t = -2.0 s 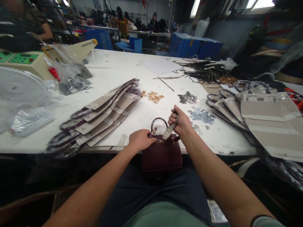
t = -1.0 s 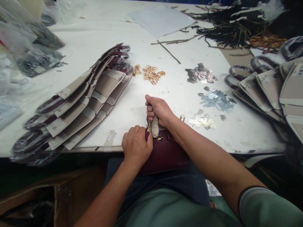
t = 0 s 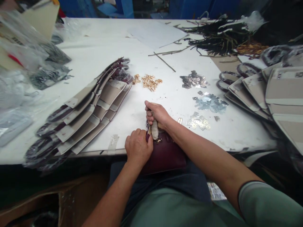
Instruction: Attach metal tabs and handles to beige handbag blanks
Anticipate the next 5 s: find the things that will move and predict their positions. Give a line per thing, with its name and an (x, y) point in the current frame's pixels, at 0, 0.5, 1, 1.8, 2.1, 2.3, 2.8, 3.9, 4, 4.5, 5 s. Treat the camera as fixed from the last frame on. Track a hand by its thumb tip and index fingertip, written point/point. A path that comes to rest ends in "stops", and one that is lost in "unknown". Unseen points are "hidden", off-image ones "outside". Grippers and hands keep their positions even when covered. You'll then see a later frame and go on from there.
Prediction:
burgundy and beige handbag blank: (164, 156) (160, 158) (161, 180) hidden hidden outside (181, 170) (183, 167) (182, 169) (183, 175) (187, 178)
tape-wrapped hand tool: (154, 127) (195, 188) hidden hidden hidden hidden hidden (132, 161) (132, 163) (130, 170) (157, 161)
left hand: (149, 136)/(146, 138) (148, 136)/(145, 140) (142, 166)/(139, 168) unknown
right hand: (144, 99)/(148, 109) (191, 149)/(189, 161) (148, 202)/(146, 191) unknown

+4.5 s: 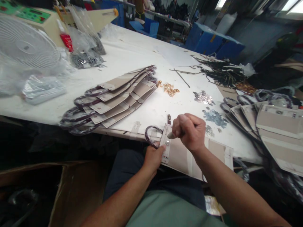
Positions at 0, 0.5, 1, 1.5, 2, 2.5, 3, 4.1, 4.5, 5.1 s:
burgundy and beige handbag blank: (199, 156) (201, 160) (205, 155) (200, 151) (200, 152) (193, 153) (199, 155) (198, 153) (198, 154) (195, 157)
tape-wrapped hand tool: (174, 134) (183, 139) (189, 143) (194, 145) (192, 144) hidden hidden hidden hidden hidden
small metal backing tab: hidden hidden hidden hidden hidden hidden hidden (215, 115) (207, 114) (171, 126)
left hand: (168, 146)/(169, 145) (170, 146)/(169, 143) (159, 138)/(150, 123) (162, 131)/(162, 123) (164, 132)/(167, 124) (167, 134)/(168, 124) (167, 134)/(169, 124) (165, 134)/(169, 125) (167, 137)/(169, 125) (169, 138)/(169, 125)
right hand: (177, 118)/(176, 134) (177, 129)/(179, 131) (177, 128)/(174, 128) (177, 128)/(174, 128) (173, 131)/(172, 128) (206, 125)/(203, 123) (209, 130)/(208, 127) (215, 118)/(213, 116) (210, 116)/(206, 116) (175, 128)/(170, 128)

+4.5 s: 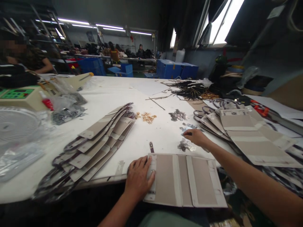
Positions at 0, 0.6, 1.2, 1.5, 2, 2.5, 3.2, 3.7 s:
tape-wrapped hand tool: hidden hidden hidden hidden hidden (164, 152) (152, 153) hidden
small metal backing tab: (183, 134) (153, 158) (153, 157) (153, 157) (153, 159) (154, 159) hidden hidden
left hand: (152, 171)/(152, 158) (154, 172)/(151, 158) (153, 173)/(151, 158) (150, 158)/(149, 157) (153, 160)/(151, 159) stops
right hand: (185, 136)/(183, 136) (157, 160)/(153, 161) (156, 158)/(155, 159) (156, 160)/(156, 160) (157, 158)/(156, 158) (170, 135)/(171, 144) (146, 139)/(152, 150) (136, 148)/(145, 155)

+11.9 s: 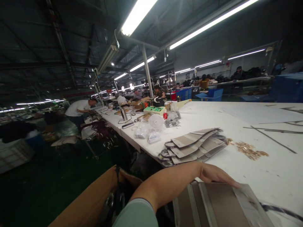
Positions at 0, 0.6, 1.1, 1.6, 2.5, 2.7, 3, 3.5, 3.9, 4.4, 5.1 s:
beige handbag blank with handles: (215, 207) (221, 215) (207, 197) (214, 198) (210, 199) (210, 197) (211, 194) (215, 194) (210, 185) (207, 186) (209, 188)
left hand: (241, 189)/(237, 196) (258, 204)/(256, 189) (257, 196)/(257, 185) (252, 191)/(256, 183) (244, 202)/(247, 190) (243, 202)/(246, 189) (242, 199)/(245, 188) (241, 198)/(247, 189) (240, 197)/(246, 185) stops

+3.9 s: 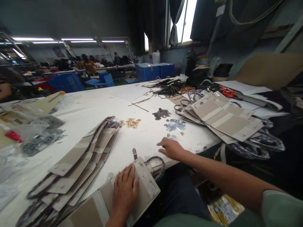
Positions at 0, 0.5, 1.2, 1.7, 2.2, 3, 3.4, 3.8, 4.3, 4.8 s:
beige handbag blank with handles: (111, 202) (110, 207) (111, 207) (113, 212) (114, 213) (114, 213) (113, 213) (114, 211) (110, 211) (108, 204)
slotted metal backing plate: hidden (177, 141) (176, 138) (150, 166) (144, 178) (144, 179) (146, 178) (146, 178) (143, 178) (143, 178)
right hand: (161, 151)/(158, 147) (177, 142)/(176, 141) (175, 138)/(175, 136) (151, 164)/(151, 165) (143, 179)/(141, 180) (142, 179)/(142, 179) (143, 178)/(144, 178) (143, 177)/(142, 178) (170, 130)/(169, 129) (179, 129)/(178, 129)

